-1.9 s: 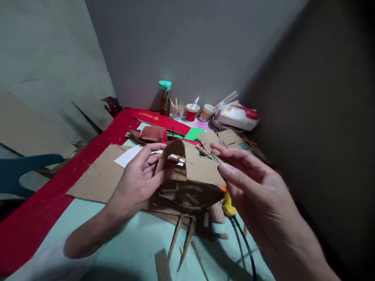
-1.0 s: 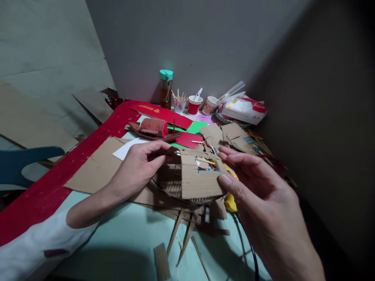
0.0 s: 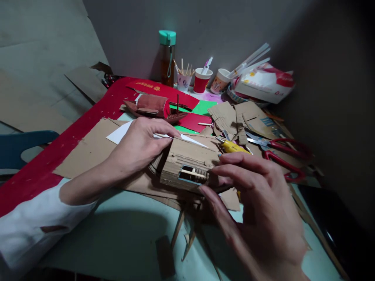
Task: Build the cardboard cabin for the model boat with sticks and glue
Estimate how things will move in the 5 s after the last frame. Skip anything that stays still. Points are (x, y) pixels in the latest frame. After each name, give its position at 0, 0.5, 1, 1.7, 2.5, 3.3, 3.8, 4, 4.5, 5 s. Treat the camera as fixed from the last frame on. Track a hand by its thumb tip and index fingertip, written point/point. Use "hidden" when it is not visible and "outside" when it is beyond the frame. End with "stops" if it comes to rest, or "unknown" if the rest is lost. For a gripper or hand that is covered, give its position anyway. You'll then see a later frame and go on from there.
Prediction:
curved cardboard cabin with windows: (189, 164) (192, 165) (194, 168) (191, 169) (187, 160) (194, 166) (209, 168) (209, 167) (202, 166) (195, 163)
corrugated cardboard boat hull: (164, 175) (173, 184) (175, 187) (179, 188) (184, 176) (186, 188) (202, 194) (203, 193) (201, 191) (201, 183)
left hand: (175, 139)/(186, 143) (178, 140)/(185, 147) (175, 141)/(184, 148) (176, 143)/(183, 150) (168, 147)/(170, 150) (176, 167)/(172, 164) (179, 151)/(191, 133) (183, 153)/(204, 140) (180, 163)/(192, 162) (172, 166)/(166, 175)
right hand: (210, 183)/(211, 171) (211, 186)/(208, 171) (212, 196)/(208, 176) (209, 204)/(198, 181) (235, 168)/(229, 156) (224, 162)/(214, 152) (239, 157)/(228, 147) (268, 177)/(260, 158) (222, 232)/(219, 201) (251, 202)/(227, 182)

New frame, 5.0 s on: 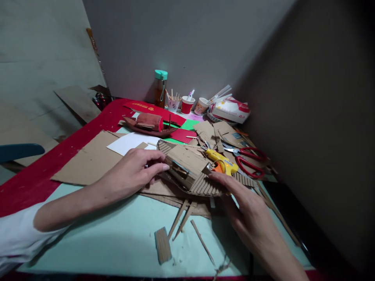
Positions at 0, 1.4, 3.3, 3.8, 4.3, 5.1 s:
corrugated cardboard boat hull: (191, 179) (182, 178) (180, 184) stops
small wooden stick cross: (179, 169) (185, 171) (178, 177) (178, 179) (179, 178) (181, 177)
left hand: (169, 165)/(163, 174) (168, 169)/(168, 175) (173, 170)/(169, 157) (173, 180)/(171, 154) (178, 172)/(177, 174) (180, 177)/(187, 167)
right hand: (228, 189)/(210, 176) (196, 188)/(196, 195) (195, 184)/(191, 175) (194, 186)/(189, 180) (194, 185)/(190, 181) (192, 189)/(190, 180)

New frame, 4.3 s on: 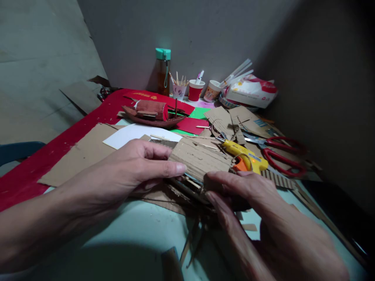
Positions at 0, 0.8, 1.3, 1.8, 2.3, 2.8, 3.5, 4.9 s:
small wooden stick cross: (192, 182) (196, 182) (193, 185) (194, 186) (195, 185) (197, 187) (195, 192) (194, 187)
left hand: (191, 174)/(188, 176) (195, 182)/(204, 167) (199, 182)/(194, 171) (196, 180)/(197, 177) (192, 192)/(201, 165) (197, 196)/(206, 166) (192, 195)/(201, 169) (194, 195)/(201, 167)
right hand: (215, 192)/(210, 188) (212, 198)/(210, 186) (218, 190)/(209, 180) (216, 193)/(214, 178) (217, 192)/(212, 178) (224, 190)/(210, 178) (214, 194)/(209, 180) (218, 191)/(209, 180)

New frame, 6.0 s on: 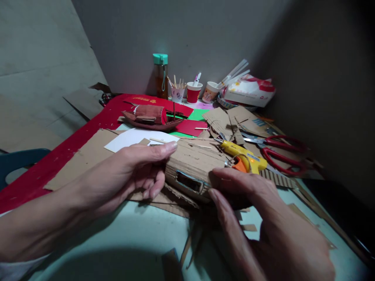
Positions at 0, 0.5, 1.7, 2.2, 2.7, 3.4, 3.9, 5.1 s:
curved cardboard cabin with windows: (195, 168) (193, 168) (197, 168) (193, 168) (194, 170) (195, 176) (191, 178) (207, 198)
corrugated cardboard boat hull: (191, 195) (189, 194) (200, 186) stops
small wooden stick cross: hidden hidden (187, 186) (188, 190) (188, 194) hidden (236, 263) (208, 219)
left hand: (181, 147)/(168, 166) (179, 170)/(171, 175) (187, 170)/(153, 189) (184, 165)/(160, 187) (185, 159)/(158, 188) (194, 169)/(172, 164) (177, 166)/(163, 160) (215, 189)/(164, 185)
right hand: (216, 190)/(213, 181) (214, 192)/(212, 181) (212, 206)/(193, 198) (204, 210)/(183, 187) (203, 212)/(184, 201) unknown

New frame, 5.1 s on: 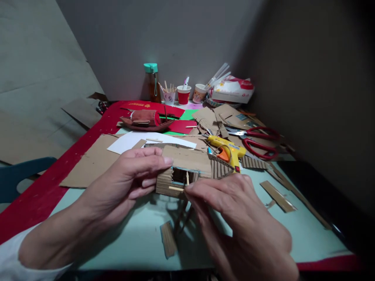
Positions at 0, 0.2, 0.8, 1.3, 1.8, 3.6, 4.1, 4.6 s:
curved cardboard cabin with windows: (183, 170) (182, 171) (181, 170) (184, 162) (177, 164) (125, 169) (138, 176) (144, 171)
small wooden stick cross: (187, 187) (186, 184) (185, 187) (190, 180) (200, 178) hidden hidden (210, 177)
left hand: (186, 162)/(155, 166) (180, 165)/(157, 165) (177, 161)/(158, 160) (183, 163)/(165, 164) (166, 154)/(159, 163) (91, 145)/(95, 164) (115, 156)/(118, 167) (119, 167)/(117, 151)
right hand: (195, 195)/(185, 194) (192, 193)/(184, 194) (192, 195)/(185, 194) (202, 185)/(192, 190) (211, 183)/(202, 184) unknown

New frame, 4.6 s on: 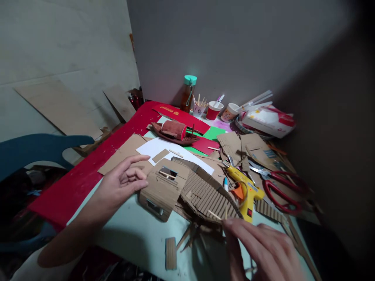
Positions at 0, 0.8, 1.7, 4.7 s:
curved cardboard cabin with windows: (164, 186) (226, 214) (221, 194) (236, 182)
small wooden stick cross: (223, 218) (333, 194) (281, 202) (293, 234)
left hand: (147, 177)/(147, 160) (198, 154)/(208, 151) (233, 175)/(224, 172) (242, 210)/(238, 177)
right hand: (229, 230)/(223, 222) (339, 214)/(347, 226) (283, 208)/(274, 209) (281, 250)/(282, 254)

